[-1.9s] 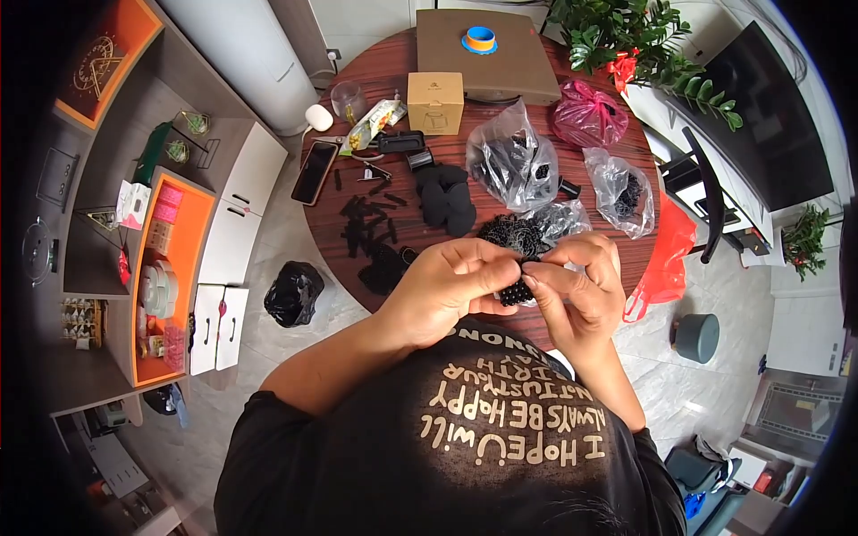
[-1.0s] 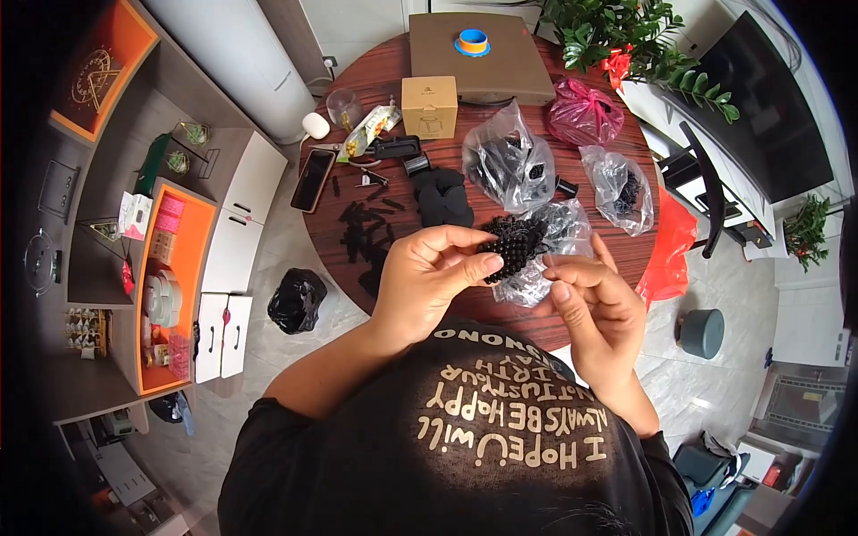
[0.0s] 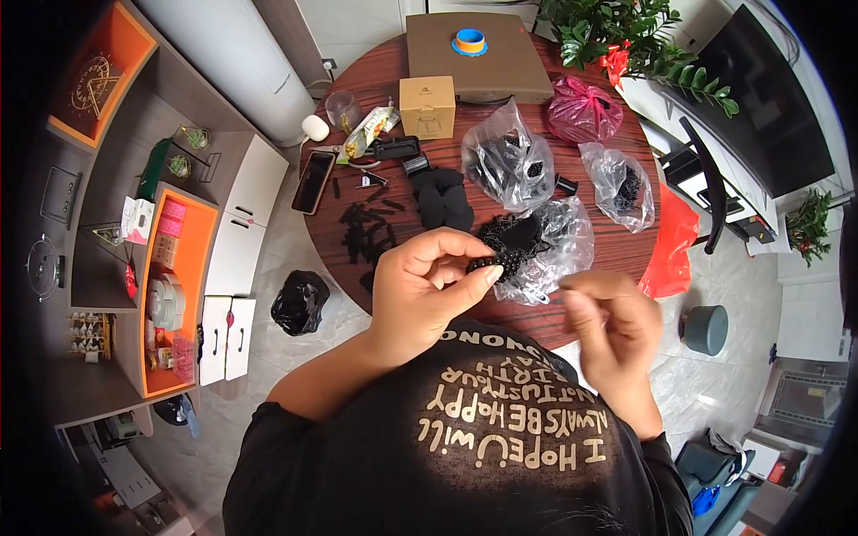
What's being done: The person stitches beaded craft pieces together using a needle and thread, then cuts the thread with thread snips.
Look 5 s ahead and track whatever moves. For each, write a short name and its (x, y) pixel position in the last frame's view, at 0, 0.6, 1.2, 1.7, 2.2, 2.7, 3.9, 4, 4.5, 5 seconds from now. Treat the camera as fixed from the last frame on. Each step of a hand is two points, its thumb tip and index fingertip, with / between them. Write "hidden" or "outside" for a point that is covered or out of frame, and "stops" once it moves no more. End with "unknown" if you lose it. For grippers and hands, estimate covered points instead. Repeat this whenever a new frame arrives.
black beaded bow piece: (511, 247) (515, 239) (528, 258) (528, 290) (534, 319) (528, 324) (538, 334) (538, 333) (520, 303) (510, 249)
sewing needle with black thread: (558, 288) (520, 286) (519, 287) (602, 200) (552, 228) (538, 277) (527, 301) (525, 295) (529, 278) (622, 252)
left hand: (486, 284)/(486, 257) (488, 284)/(495, 269) (496, 297)/(510, 288) (494, 306)/(499, 286) (494, 315)/(501, 291) (506, 315)/(512, 295) (508, 319)/(514, 297) (507, 319)/(512, 296) (509, 299)/(515, 277) (490, 269)/(489, 247)
right hand: (594, 293)/(586, 281) (551, 310)/(540, 296) (547, 275)/(554, 270) (611, 204)/(600, 197) (570, 229)/(562, 235) (550, 277)/(549, 275) (527, 313)/(532, 305) (532, 307)/(535, 298) (554, 281)/(552, 280) (628, 262)/(609, 268)

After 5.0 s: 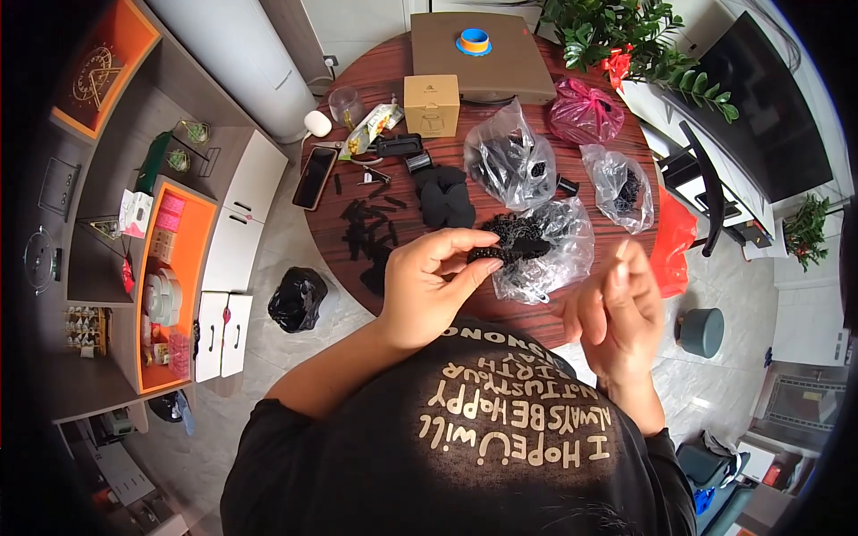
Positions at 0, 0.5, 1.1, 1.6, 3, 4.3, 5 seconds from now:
black beaded bow piece: (509, 251) (517, 242) (511, 252) (509, 253) (507, 262) (530, 303) (517, 298)
sewing needle with black thread: (622, 255) (522, 287) (516, 290) (514, 295) (497, 283) (548, 191) (580, 207)
left hand: (490, 270)/(489, 248) (482, 284)/(491, 269) (490, 299)/(502, 291) (491, 303)/(501, 295) (487, 306)/(491, 305) (486, 311)/(498, 290) (481, 301)/(493, 278)
right hand: (628, 265)/(609, 271) (538, 310)/(523, 296) (543, 323)/(523, 303) (542, 323)/(523, 304) (516, 308)/(525, 307) (564, 191)/(549, 190) (588, 217)/(583, 225)

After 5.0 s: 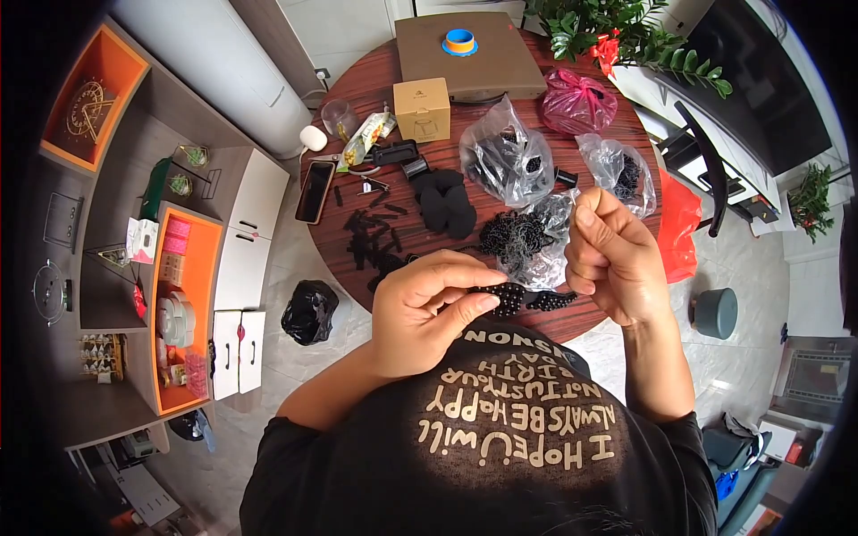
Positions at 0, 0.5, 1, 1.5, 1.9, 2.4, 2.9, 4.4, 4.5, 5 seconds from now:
black beaded bow piece: (523, 299) (522, 301) (522, 301) (525, 306) (531, 318) (533, 331) (531, 332) (498, 244) (499, 244) (498, 251)
sewing needle with black thread: (579, 202) (515, 281) (527, 280) (523, 278) (524, 283) hidden hidden (519, 276) (520, 278) (515, 291)
left hand: (488, 304)/(498, 281) (498, 315)/(489, 275) (504, 307)/(504, 267) (499, 303)/(510, 271) (504, 309)/(516, 278) (505, 312)/(519, 282) (502, 315)/(516, 289) (488, 277)/(482, 258) (489, 283)/(487, 265) (485, 291)/(490, 278)
right hand: (588, 213)/(584, 220) (523, 290)/(533, 296) (531, 286)/(539, 298) (544, 285)/(533, 277) (542, 291)/(532, 283) (531, 305)/(525, 298) (524, 308)/(523, 301) (542, 290)/(536, 286) (544, 296)/(534, 289) (545, 311)/(533, 300)

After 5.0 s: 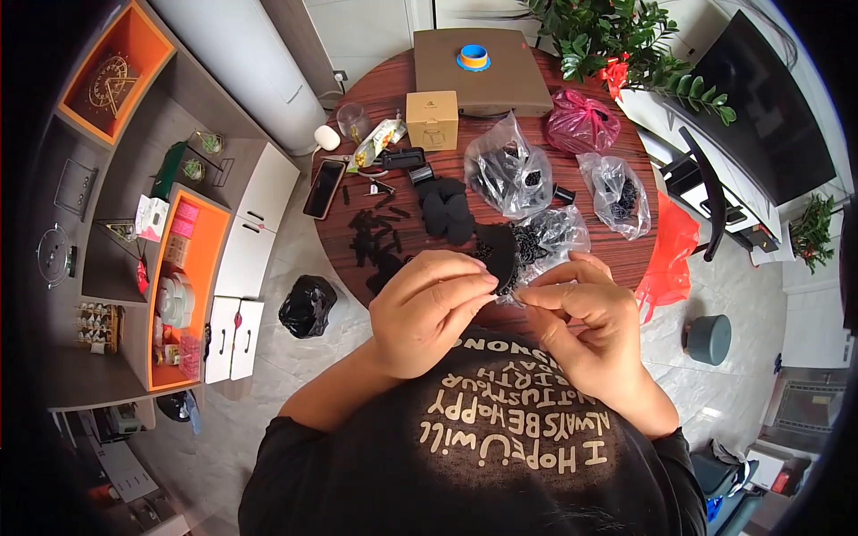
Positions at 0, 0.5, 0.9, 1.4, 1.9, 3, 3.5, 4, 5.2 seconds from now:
black beaded bow piece: (497, 255) (474, 252) (484, 242) (509, 285) (502, 305) (491, 299) (477, 295) (492, 297) (507, 293)
sewing needle with black thread: (511, 295) (491, 288) (478, 269) (486, 231) (522, 197) (497, 278) (492, 282) (505, 269) (604, 223)
left hand: (481, 293)/(487, 280) (471, 294)/(480, 288) (468, 284)/(475, 281) (480, 303)/(480, 296) (485, 314)/(489, 284) (484, 311)/(488, 281) (481, 309)/(479, 268) (485, 311)/(482, 267) (477, 290)/(481, 257)
right hand: (539, 317)/(528, 305) (515, 312)/(510, 310) (507, 290)/(513, 296) (499, 235)/(493, 236) (539, 194)/(529, 204) (510, 290)/(512, 294) (511, 283)/(513, 281) (510, 271)/(508, 277) (587, 238)/(566, 243)

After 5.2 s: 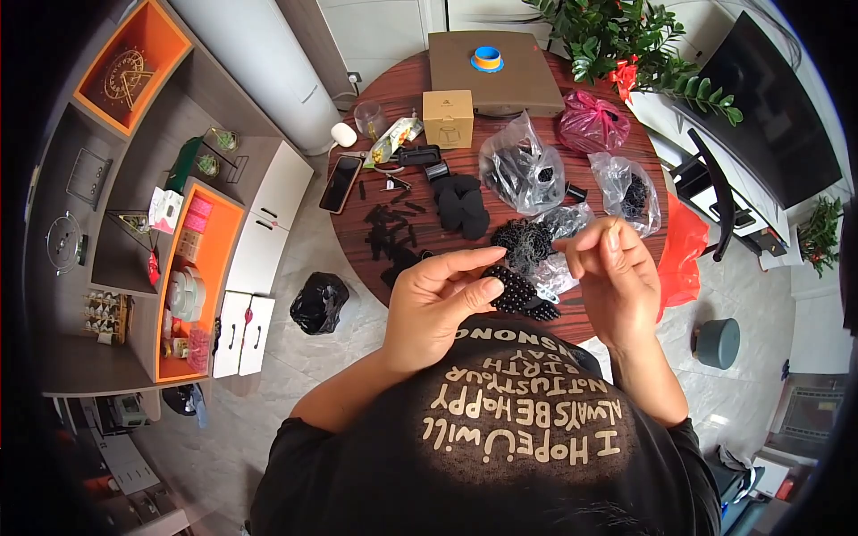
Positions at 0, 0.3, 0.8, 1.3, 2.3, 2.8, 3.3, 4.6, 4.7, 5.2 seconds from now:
black beaded bow piece: (520, 295) (519, 291) (522, 304) (524, 292) (511, 247) (516, 234) (527, 258) (522, 245) (521, 245) (525, 253)
sewing needle with black thread: (615, 225) (539, 285) (537, 277) (536, 269) (513, 268) (504, 268) (502, 281) (488, 267) (489, 270) (496, 278)
left hand: (490, 291)/(495, 259) (499, 283)/(506, 256) (511, 293)/(518, 276) (493, 262)/(521, 265) (513, 276)/(518, 269) (499, 275)/(502, 264) (498, 305)/(506, 298) (488, 265)/(481, 267) (487, 269)/(478, 267) (483, 269)/(472, 248)
right hand: (599, 239)/(579, 245) (532, 289)/(535, 287) (532, 286)/(534, 299) (541, 274)/(542, 285) (544, 233)/(517, 230) (534, 267)/(525, 268) (515, 284)/(520, 290) (500, 274)/(511, 277) (501, 277)/(514, 278) (508, 294)/(524, 288)

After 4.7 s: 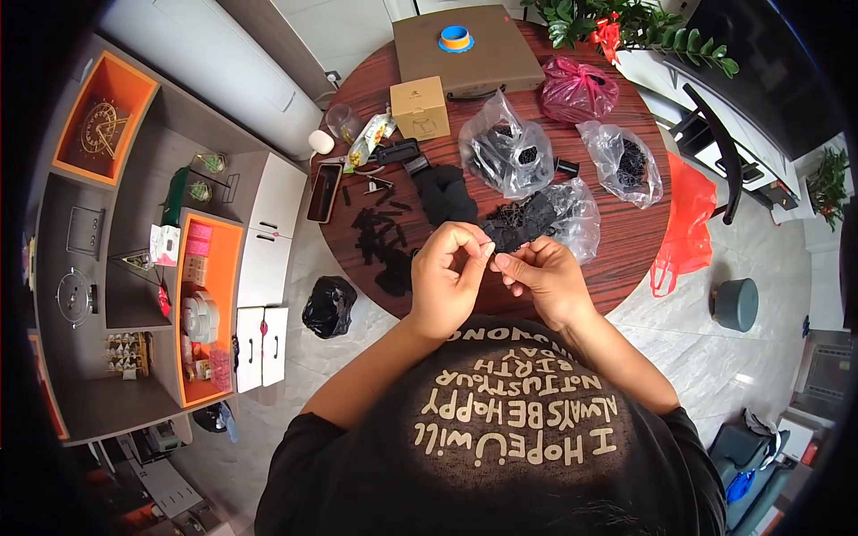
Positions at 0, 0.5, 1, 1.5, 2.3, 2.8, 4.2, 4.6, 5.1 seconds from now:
black beaded bow piece: (520, 225) (523, 233) (528, 235) (538, 236) (541, 245) (540, 259) stops
sewing needle with black thread: (491, 255) (496, 263) (502, 269) (508, 265) (511, 276) (508, 283) stops
left hand: (488, 253)/(478, 253) (482, 255)/(467, 235) (485, 261)/(469, 237) (497, 277)/(483, 235) (495, 279)/(484, 244) (491, 286)/(485, 257) (487, 296)/(482, 258) stops
right hand: (504, 260)/(517, 259) (511, 277)/(527, 269) (518, 283)/(532, 275) (523, 284)/(537, 276) (527, 293)/(535, 271) (525, 296)/(527, 231) (522, 300)/(526, 240) (522, 302)/(519, 236) (528, 303)/(517, 239)

